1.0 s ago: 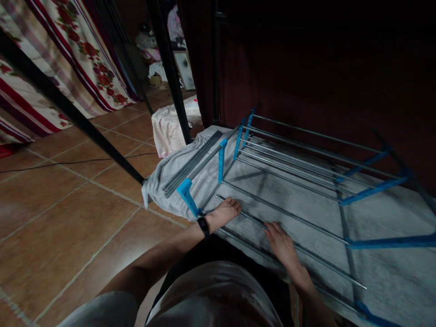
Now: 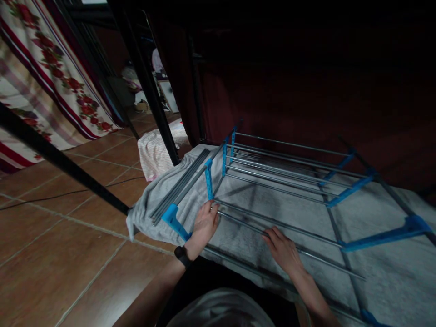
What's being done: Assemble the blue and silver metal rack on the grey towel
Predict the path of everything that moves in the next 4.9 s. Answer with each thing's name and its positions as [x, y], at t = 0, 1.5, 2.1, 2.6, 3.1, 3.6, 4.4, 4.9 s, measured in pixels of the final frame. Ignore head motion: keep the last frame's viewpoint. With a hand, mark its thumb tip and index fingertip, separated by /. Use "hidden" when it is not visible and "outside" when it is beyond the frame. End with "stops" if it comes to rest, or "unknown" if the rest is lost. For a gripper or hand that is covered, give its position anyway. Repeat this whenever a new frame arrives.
silver metal rod: [283, 242] [282, 201] [290, 197] [285, 192] [279, 192] [285, 214] [284, 218] [282, 216]
left hand: [216, 214]/[221, 207] [211, 172]/[208, 164] [211, 171]/[212, 166] [211, 170]/[210, 171] [232, 195]/[231, 187] [209, 196]/[202, 189] [213, 193]/[212, 188] [212, 194]/[212, 188]
right hand: [265, 238]/[263, 235] [264, 197]/[263, 195] [267, 193]/[266, 190] [266, 190]/[269, 190] [265, 192]/[266, 192] [266, 208]/[265, 209] [260, 211]/[258, 210] [259, 211]/[257, 209]

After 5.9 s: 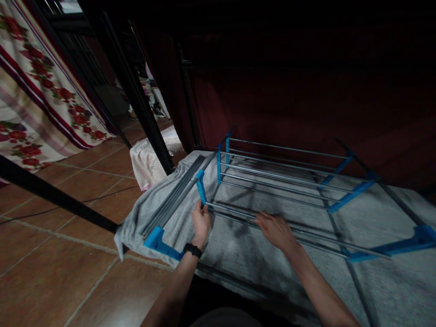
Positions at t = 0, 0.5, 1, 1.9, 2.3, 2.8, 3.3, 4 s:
silver metal rod: [283, 226] [282, 226] [276, 228] [280, 227] [270, 222] [285, 230] [275, 224] [272, 222]
left hand: [207, 206]/[207, 200] [206, 206]/[206, 200] [206, 205]/[206, 199] [206, 205]/[204, 198] [234, 224]/[231, 206] [300, 236]/[309, 221] [364, 254]/[373, 249] [372, 256]/[361, 249]
right hand: [257, 221]/[256, 222] [255, 219]/[257, 227] [254, 221]/[254, 225] [252, 220]/[255, 223] [251, 223]/[254, 215] [392, 274]/[389, 265] [398, 244]/[374, 242] [387, 234]/[372, 244]

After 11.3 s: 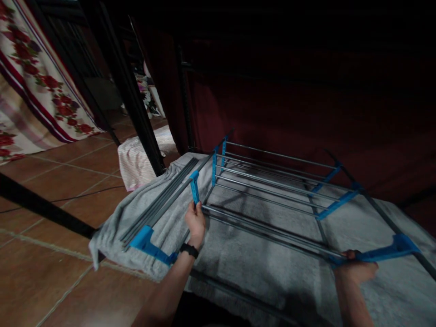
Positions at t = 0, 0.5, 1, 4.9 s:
left hand: [199, 204]/[199, 202] [200, 207]/[196, 199] [207, 227]/[201, 210] [153, 228]/[152, 225]

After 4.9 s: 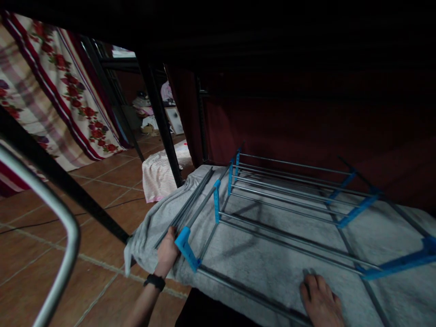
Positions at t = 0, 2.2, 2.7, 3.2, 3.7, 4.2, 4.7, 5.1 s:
silver metal rod: [187, 203] [285, 326] [281, 316] [280, 315] [284, 316] [291, 320] [290, 314] [292, 312]
right hand: [307, 288]/[304, 283] outside outside outside outside [244, 286]/[235, 285] [201, 282]/[197, 267] [198, 280]/[195, 267]

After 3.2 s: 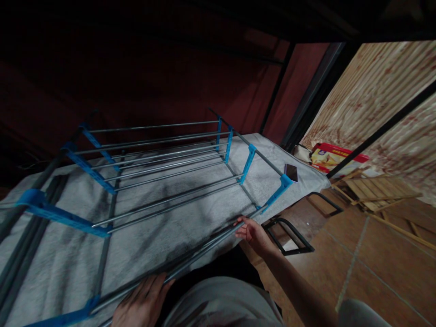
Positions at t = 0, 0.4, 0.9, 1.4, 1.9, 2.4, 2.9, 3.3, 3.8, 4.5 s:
silver metal rod: [194, 260] [197, 257] [194, 260] [198, 253] [201, 249] stops
left hand: [163, 289]/[167, 281] [179, 276]/[186, 261] unknown
right hand: [243, 219]/[239, 222] [210, 258]/[205, 265] [146, 281]/[135, 291] outside outside outside outside outside/[73, 325] outside/[88, 315] outside/[91, 319]

